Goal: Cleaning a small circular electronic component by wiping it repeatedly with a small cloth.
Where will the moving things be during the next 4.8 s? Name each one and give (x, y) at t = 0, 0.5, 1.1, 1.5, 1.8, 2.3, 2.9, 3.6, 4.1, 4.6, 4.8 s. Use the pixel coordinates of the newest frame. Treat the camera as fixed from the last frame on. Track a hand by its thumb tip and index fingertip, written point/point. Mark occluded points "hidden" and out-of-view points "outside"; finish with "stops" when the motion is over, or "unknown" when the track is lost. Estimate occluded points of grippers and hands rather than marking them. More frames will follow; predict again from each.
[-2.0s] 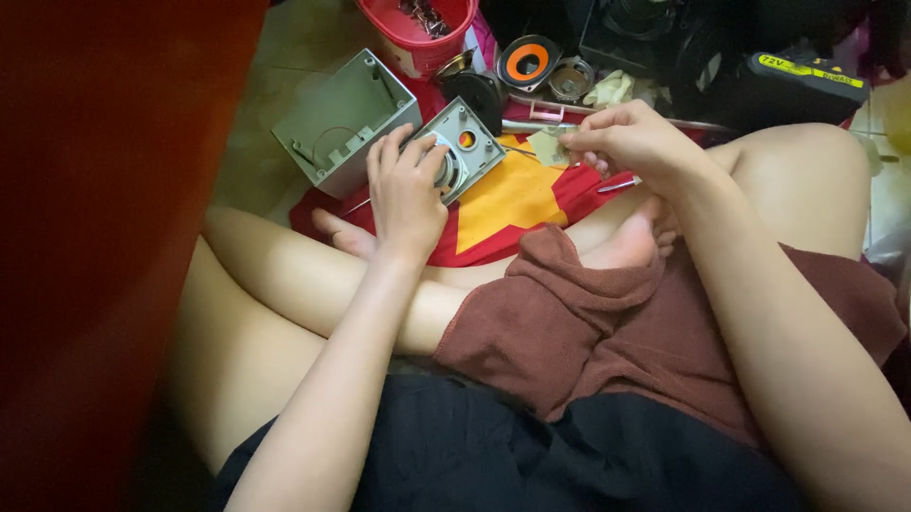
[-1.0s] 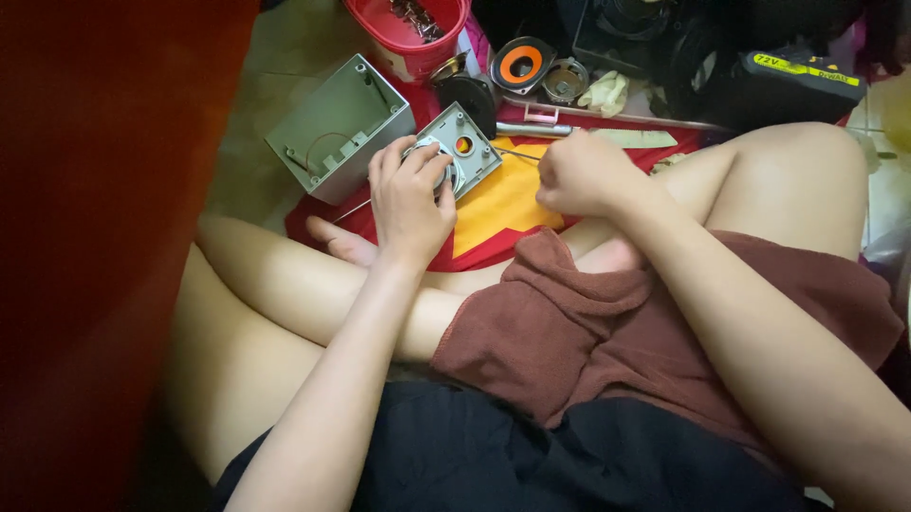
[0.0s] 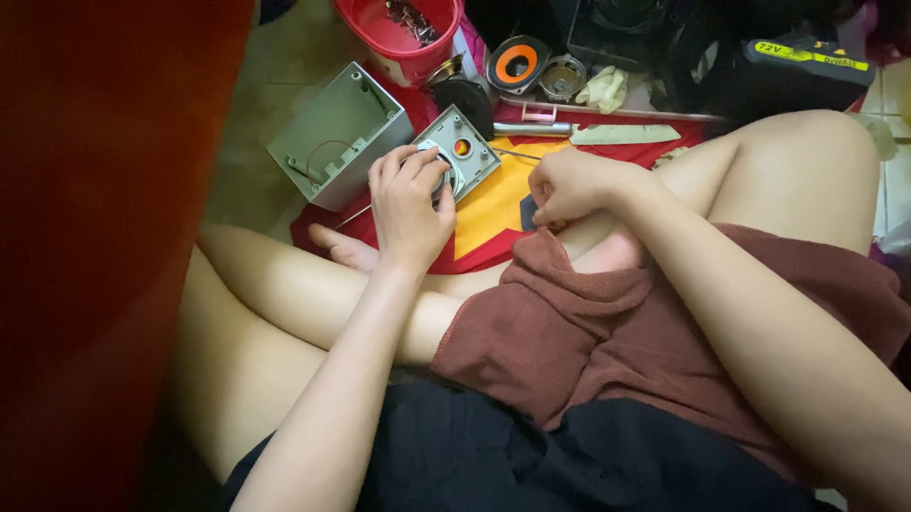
red plastic bucket: (403, 31) (403, 31) (403, 31) (403, 31) (403, 31) (403, 31) outside outside outside outside outside
left hand: (447, 186)/(449, 170) (455, 183)/(454, 169) (512, 272)/(509, 262) (526, 285)/(518, 276) (523, 282)/(513, 274) (494, 223)/(488, 194) (426, 73)/(432, 62) (425, 72)/(432, 73) (434, 43)/(439, 39) (430, 18)/outside (333, 31)/(334, 27)
right hand: (544, 224)/(555, 217) (542, 213)/(552, 212) (545, 192)/(559, 204) (544, 196)/(561, 207) (537, 155)/(545, 166) (529, 154)/(535, 161) (526, 164)/(526, 174) (518, 164)/(524, 176) (523, 166)/(530, 177) (528, 173)/(540, 181) (531, 173)/(541, 180)

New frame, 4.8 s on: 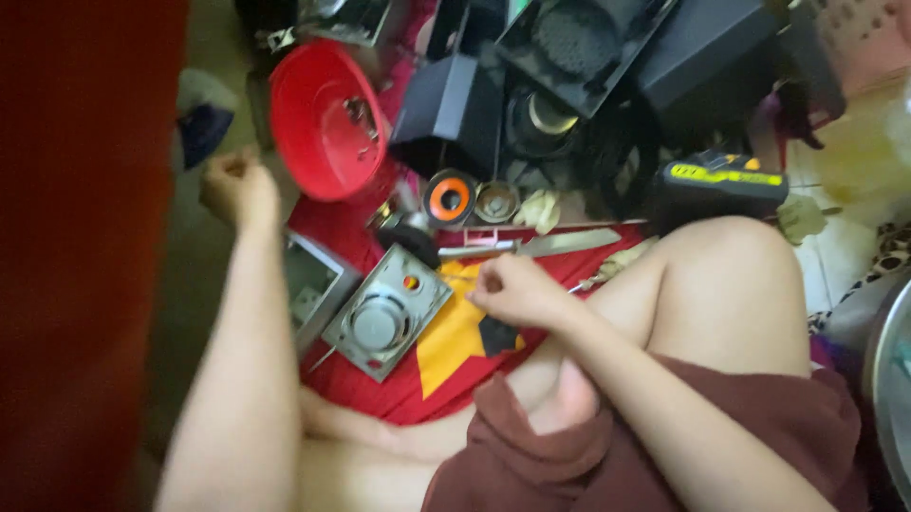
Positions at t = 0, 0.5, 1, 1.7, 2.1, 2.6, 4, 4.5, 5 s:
rectangular grey mesh speaker cover: hidden hidden (322, 145) (467, 334) (403, 463) (378, 463) (360, 456) (288, 416) (291, 395)
brown towel: (626, 452) (626, 452) (626, 452) (626, 452) (626, 452) (626, 452) (642, 454) outside (625, 434)
left hand: (248, 162)/(249, 156) (282, 133)/(254, 141) (297, 162)/(295, 166) (388, 373)/(394, 376) (341, 501)/(360, 503) (325, 504)/(346, 501) (318, 479)/(327, 479) (254, 470)/(272, 465) (274, 446)/(287, 450)
right hand: (475, 296)/(487, 298) (483, 277)/(495, 283) (534, 297)/(540, 305) (682, 231)/(687, 233) (712, 264)/(714, 270) (640, 274)/(656, 273) (496, 397)/(504, 390) (490, 501)/(491, 493) (505, 390)/(505, 366)

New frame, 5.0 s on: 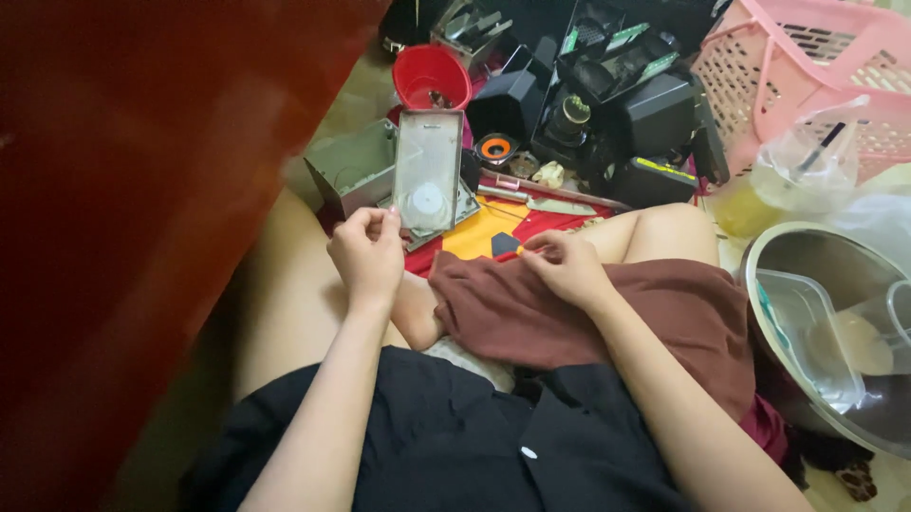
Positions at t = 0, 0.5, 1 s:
right hand: (522, 258)/(522, 249) (531, 239)/(535, 230) (456, 278)/(461, 281)

